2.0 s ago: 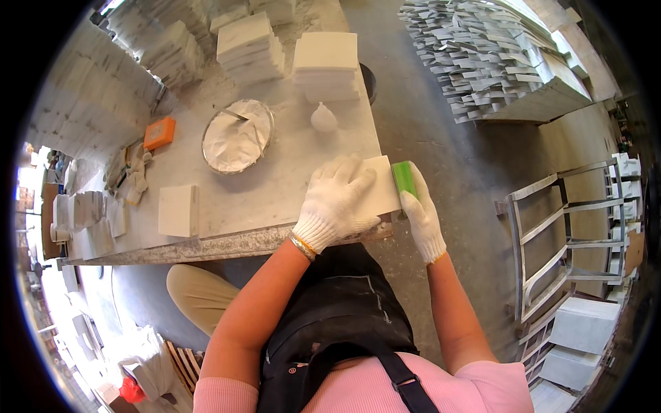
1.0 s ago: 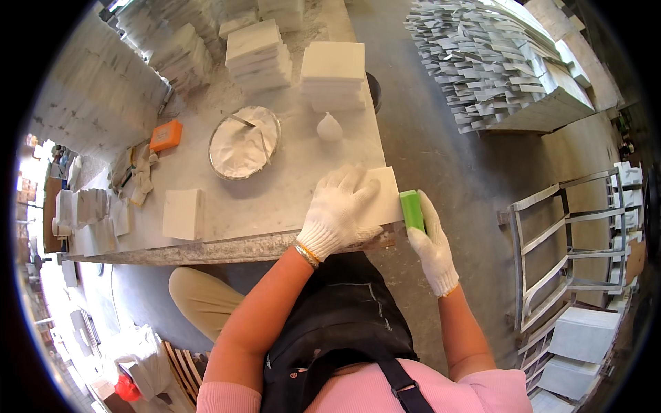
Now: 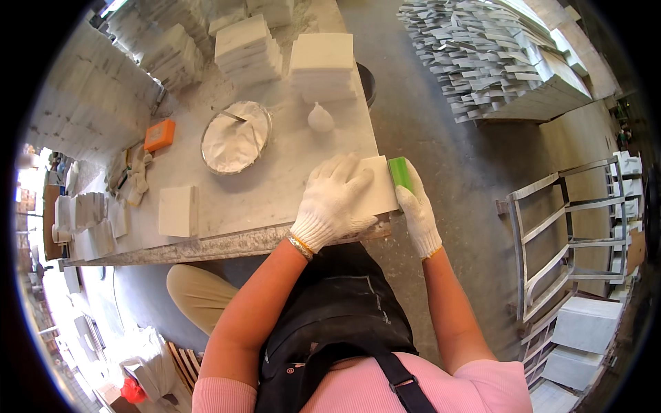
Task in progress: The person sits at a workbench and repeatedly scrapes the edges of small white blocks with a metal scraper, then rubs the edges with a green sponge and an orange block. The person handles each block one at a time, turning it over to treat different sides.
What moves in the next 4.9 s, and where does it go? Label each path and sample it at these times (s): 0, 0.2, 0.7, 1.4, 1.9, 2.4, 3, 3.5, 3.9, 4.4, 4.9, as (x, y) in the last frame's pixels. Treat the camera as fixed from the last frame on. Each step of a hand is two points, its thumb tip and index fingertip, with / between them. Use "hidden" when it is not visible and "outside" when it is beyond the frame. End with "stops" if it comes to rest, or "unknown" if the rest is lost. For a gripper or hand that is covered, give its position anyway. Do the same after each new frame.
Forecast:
white square marble tile: (370, 188) (368, 189) (368, 189) (308, 225) (294, 261) (290, 279) (268, 250) (265, 230) (259, 200) (253, 192) (255, 191)
green sanding sponge: (400, 174) (400, 196) (401, 191) (330, 159) (315, 183) stops
left hand: (368, 215)/(368, 174) (367, 215)/(366, 174) (367, 217)/(367, 175) (326, 251)/(283, 204) (315, 284)/(277, 242) (262, 287)/(284, 256) (250, 248)/(260, 228) (254, 233)/(255, 205) (245, 198)/(250, 187) (239, 188)/(247, 184) (240, 185)/(248, 180)
right hand: (400, 192)/(406, 165) (398, 208)/(407, 174) (399, 205)/(407, 173) (335, 180)/(346, 140) (302, 268)/(300, 220) (290, 255)/(284, 252) (280, 273)/(284, 230) (278, 231)/(278, 213) (269, 154)/(282, 137) (275, 132)/(270, 120) (274, 135)/(273, 133)

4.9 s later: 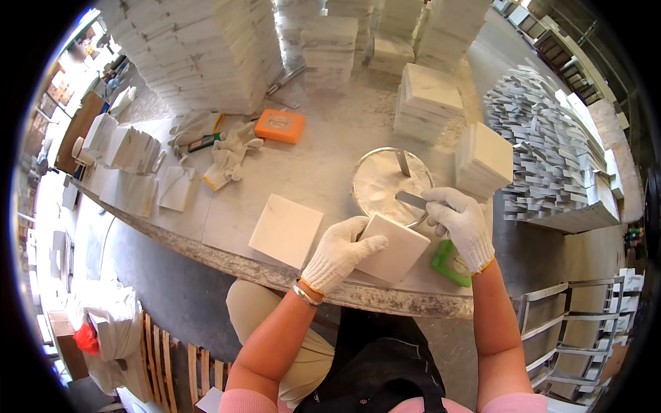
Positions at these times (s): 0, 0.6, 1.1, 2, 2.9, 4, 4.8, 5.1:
flat metal scraper blade: (413, 200) (415, 210) (405, 217) (413, 216) (413, 216) hidden (413, 215) (414, 213)
right hand: (433, 206)/(425, 199) (439, 215)/(427, 208) (428, 228)/(420, 217) stops

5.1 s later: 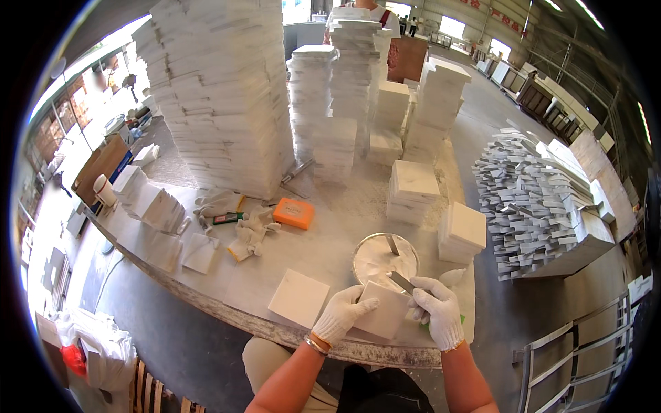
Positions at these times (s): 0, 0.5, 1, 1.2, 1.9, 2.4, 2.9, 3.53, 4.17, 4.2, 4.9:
flat metal scraper blade: (403, 282) (402, 282) (402, 281) (400, 283) (394, 285) (397, 286) (395, 287) (406, 292) (402, 295) (402, 296) (407, 292)
left hand: (378, 300)/(377, 297) (378, 298)/(378, 295) (378, 298)/(379, 294) (379, 297)/(379, 295) (379, 296)/(378, 297) (378, 297)/(379, 293) (376, 298)/(378, 293) (365, 293)/(369, 288) (363, 293)/(368, 286) (363, 292)/(368, 286) (377, 297)/(378, 294)
right hand: (420, 291)/(414, 283) (417, 291)/(412, 282) (419, 291)/(413, 281) (416, 291)/(410, 282) (408, 295)/(404, 284) (409, 297)/(405, 285) (410, 299)/(407, 285) (412, 306)/(414, 289) (409, 312)/(412, 296) (408, 312)/(411, 296) (413, 309)/(412, 288)

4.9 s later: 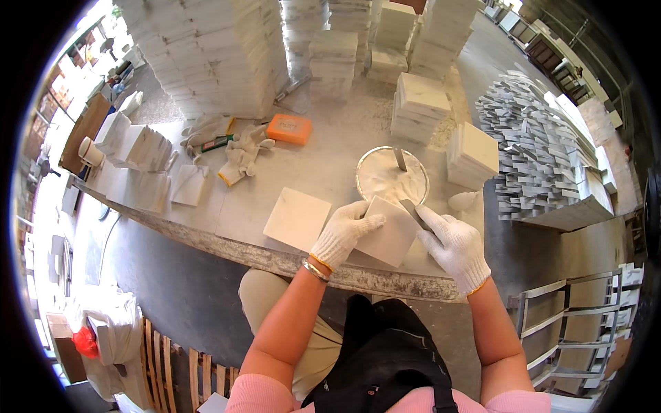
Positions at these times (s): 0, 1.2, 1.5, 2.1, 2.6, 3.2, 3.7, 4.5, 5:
flat metal scraper blade: (415, 214) (399, 207) (401, 207) (430, 195) (423, 206) stops
small translucent squeeze bottle: (462, 201) (462, 201) (462, 201) (462, 201) (462, 201) (464, 199) (438, 205) (427, 203) (421, 204)
right hand: (422, 233)/(422, 208) (423, 216)/(407, 202) (426, 218)/(410, 204) (437, 201)/(428, 192) (458, 214)/(462, 208) (456, 206)/(457, 194) (436, 217)/(435, 198) (425, 213)/(419, 197) (423, 214)/(418, 203)

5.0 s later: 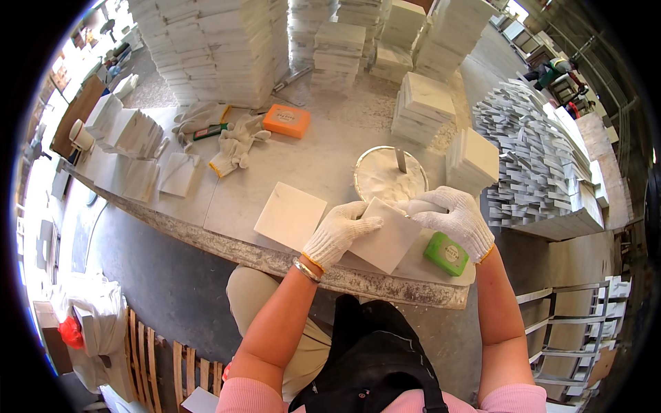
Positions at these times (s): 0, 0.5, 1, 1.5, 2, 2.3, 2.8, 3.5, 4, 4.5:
flat metal scraper blade: (420, 210) (420, 210) (420, 210) (420, 210) (420, 210) (420, 210) (420, 210) (415, 208) (415, 199) (407, 200)
small translucent squeeze bottle: (419, 209) (418, 209) (416, 209) (415, 209) (415, 208) (419, 204) (459, 188) stops
right hand: (421, 219)/(416, 207) (420, 220)/(416, 206) (420, 218)/(415, 207) (419, 219)/(415, 207) (417, 219)/(414, 206) (423, 213)/(418, 203) (456, 193)/(456, 184) (424, 214)/(425, 208) (432, 204)/(426, 198) (424, 205)/(417, 199)

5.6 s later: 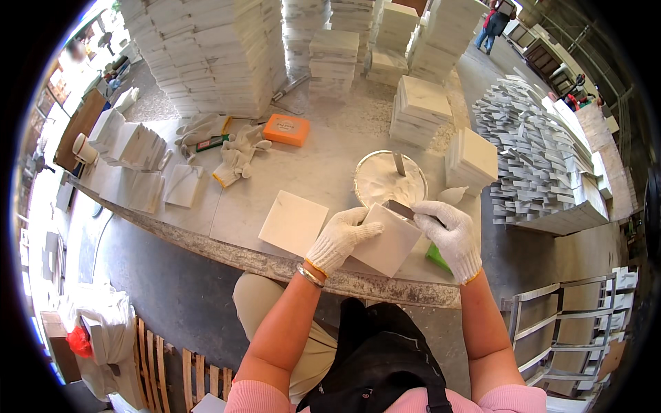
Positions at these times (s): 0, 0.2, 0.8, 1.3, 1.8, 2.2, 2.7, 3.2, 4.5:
flat metal scraper blade: (402, 210) (403, 209) (401, 214) (417, 202) (412, 208) stops
small translucent squeeze bottle: (451, 196) (451, 196) (451, 196) (451, 196) (451, 196) (455, 192) (417, 212) (415, 216) (419, 205)
right hand: (421, 219)/(417, 209) (423, 218)/(419, 208) (424, 218)/(416, 211) (431, 204)/(427, 198) (457, 206)/(463, 199) (453, 198)/(454, 186) (420, 224)/(418, 207) (420, 228)/(416, 215) (423, 214)/(423, 200)

